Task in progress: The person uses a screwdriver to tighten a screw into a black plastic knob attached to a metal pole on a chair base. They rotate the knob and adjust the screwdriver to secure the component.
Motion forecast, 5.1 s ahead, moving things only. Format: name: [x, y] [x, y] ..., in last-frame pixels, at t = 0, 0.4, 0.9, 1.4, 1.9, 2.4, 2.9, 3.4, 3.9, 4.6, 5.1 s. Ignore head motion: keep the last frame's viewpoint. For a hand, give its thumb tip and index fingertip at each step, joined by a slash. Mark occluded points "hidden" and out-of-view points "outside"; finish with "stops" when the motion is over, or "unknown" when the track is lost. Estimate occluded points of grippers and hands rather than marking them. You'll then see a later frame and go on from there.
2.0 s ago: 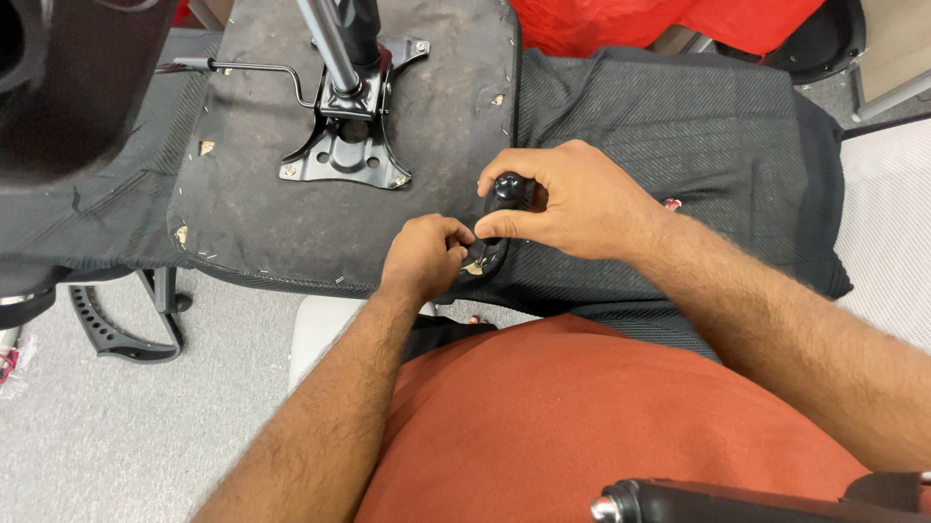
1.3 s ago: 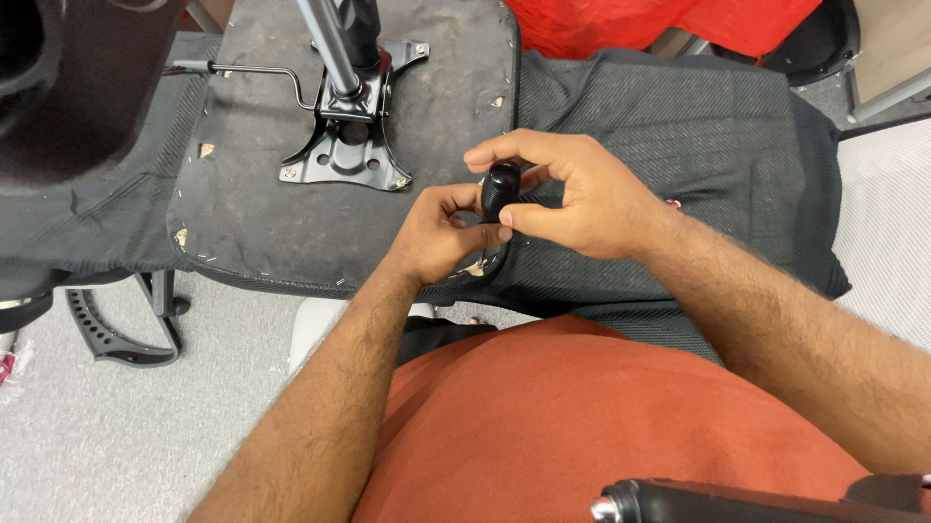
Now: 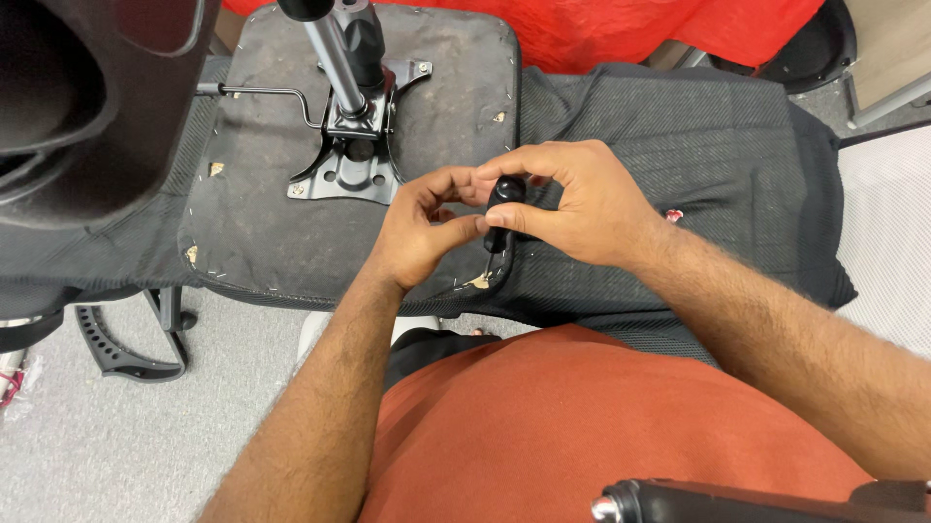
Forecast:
black-handled screwdriver: [500, 216] [502, 216] [492, 211] [498, 214] [502, 217] [499, 215] [500, 221] [488, 215] [487, 215] [476, 219] [480, 216]
left hand: [486, 228]/[491, 188] [510, 241]/[493, 208] [494, 232]/[494, 184] [502, 242]/[499, 204] [509, 253]/[503, 204] [498, 242]/[498, 205] [505, 253]/[491, 204] [481, 235]/[485, 197] [493, 200]/[474, 187] [472, 187]/[477, 158] [481, 201]/[483, 165]
right hand: [490, 220]/[476, 176] [479, 229]/[491, 185] [502, 214]/[489, 174] [494, 231]/[500, 171] [498, 217]/[495, 188] [500, 215]/[484, 167] [490, 228]/[504, 194] [504, 200]/[477, 159] [485, 224]/[497, 151] [476, 244]/[466, 222] [485, 251]/[465, 216]

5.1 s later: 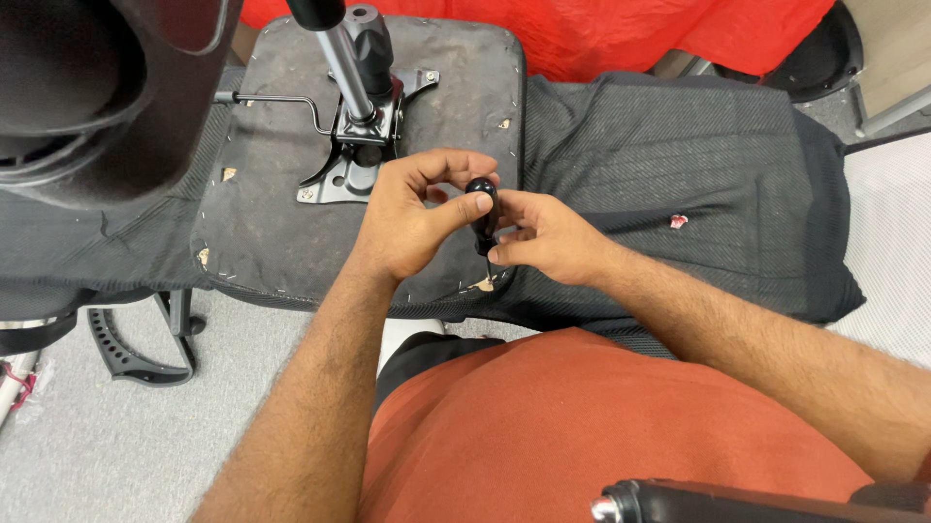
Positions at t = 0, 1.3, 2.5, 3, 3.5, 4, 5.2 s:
left hand: [486, 205]/[488, 169] [501, 216]/[499, 190] [490, 213]/[483, 195] [492, 216]/[481, 166] [477, 210]/[484, 173] [494, 218]/[477, 181] [479, 205]/[485, 177]
right hand: [490, 254]/[469, 219] [476, 269]/[479, 244] [485, 271]/[480, 238] [481, 262]/[477, 240] [484, 262]/[468, 224] [476, 265]/[474, 233] [485, 262]/[473, 240]

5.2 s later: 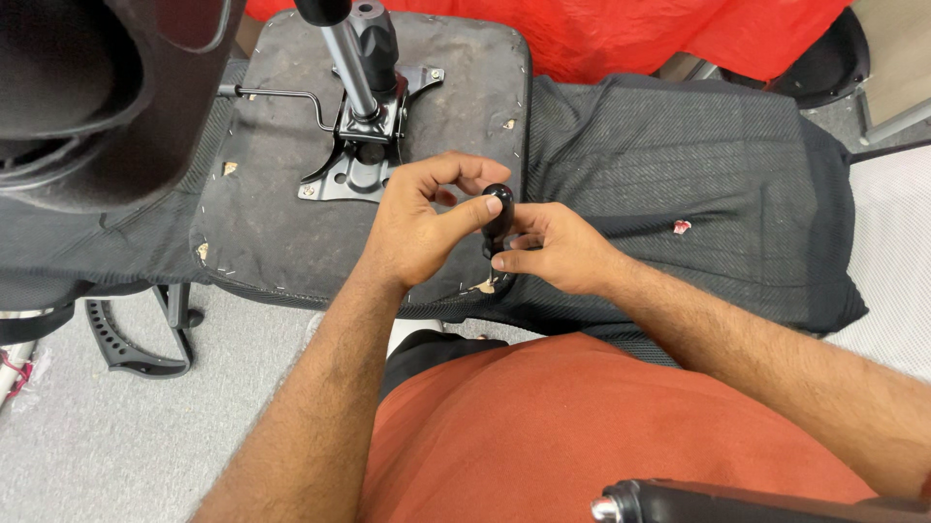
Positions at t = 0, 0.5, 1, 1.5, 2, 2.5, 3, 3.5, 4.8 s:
left hand: [493, 208]/[499, 180] [516, 216]/[493, 197] [503, 209]/[499, 166] [503, 216]/[499, 188] [521, 252]/[498, 200] [509, 230]/[479, 157] [535, 262]/[511, 214] [523, 255]/[514, 215] [524, 227]/[512, 189]
right hand: [494, 265]/[483, 243] [491, 271]/[489, 246] [492, 251]/[483, 230] [493, 263]/[487, 216] [494, 269]/[488, 241] [524, 202]/[497, 153] [498, 213]/[508, 187] [509, 205]/[496, 174] [500, 265]/[495, 236]

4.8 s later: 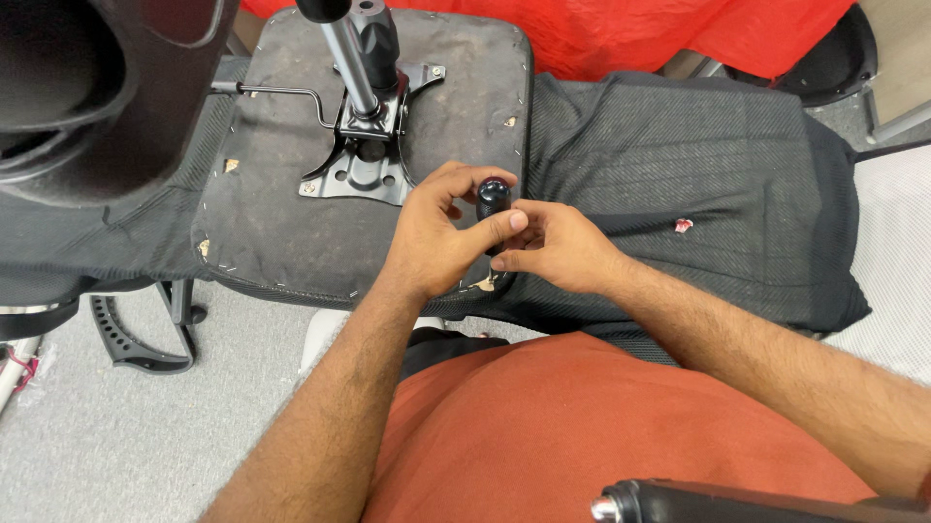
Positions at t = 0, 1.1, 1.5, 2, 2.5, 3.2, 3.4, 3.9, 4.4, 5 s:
left hand: [521, 224]/[509, 186] [512, 218]/[499, 192] [501, 217]/[507, 172] [517, 223]/[499, 196] [519, 223]/[504, 188] [518, 227]/[501, 201] [518, 225]/[502, 201] [507, 221]/[506, 190] stops

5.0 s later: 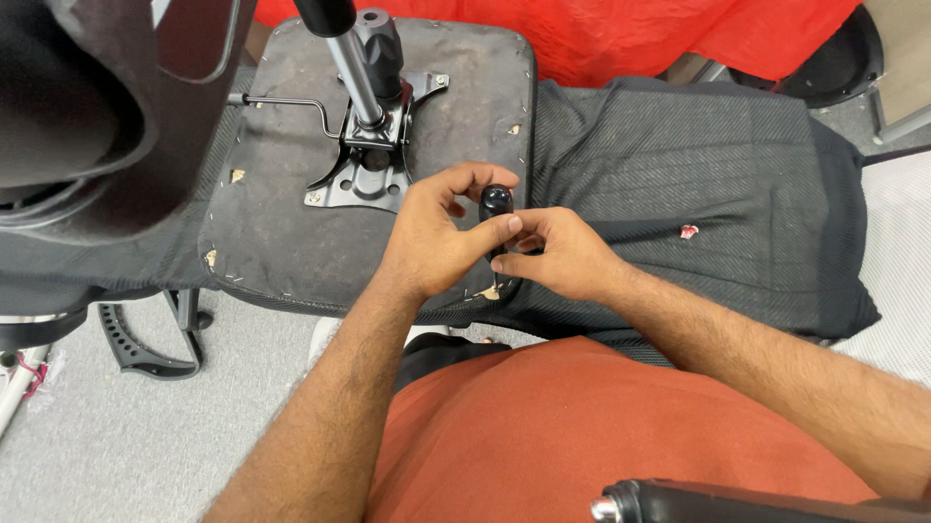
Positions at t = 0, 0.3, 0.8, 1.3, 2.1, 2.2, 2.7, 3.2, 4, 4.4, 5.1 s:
left hand: [514, 227]/[508, 184] [501, 225]/[504, 180] [512, 220]/[518, 173] [521, 221]/[520, 172] [514, 225]/[513, 176] [506, 225]/[510, 176] [516, 225]/[505, 196] [511, 224]/[493, 164] [500, 229]/[512, 194] [517, 230]/[496, 208] [517, 232]/[496, 205]
right hand: [497, 266]/[493, 251] [496, 267]/[495, 247] [498, 268]/[489, 241] [493, 271]/[494, 232] [496, 273]/[489, 227] [498, 275]/[488, 236] [493, 276]/[495, 239] [497, 270]/[496, 247] [498, 274]/[491, 256] [491, 272]/[490, 245] [494, 275]/[490, 235]

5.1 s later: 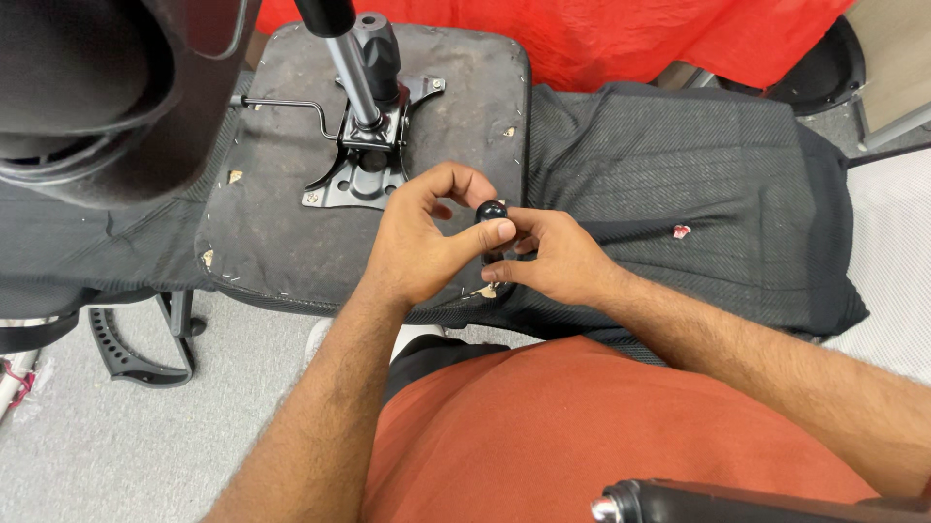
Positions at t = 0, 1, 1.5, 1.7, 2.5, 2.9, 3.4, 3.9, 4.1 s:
right hand: [486, 276]/[481, 235] [489, 276]/[480, 242] [484, 276]/[484, 246] [487, 277]/[479, 236] [482, 278]/[476, 249] [484, 275]/[480, 248] [489, 275]/[479, 244] [486, 275]/[482, 249] [499, 262]/[490, 195]

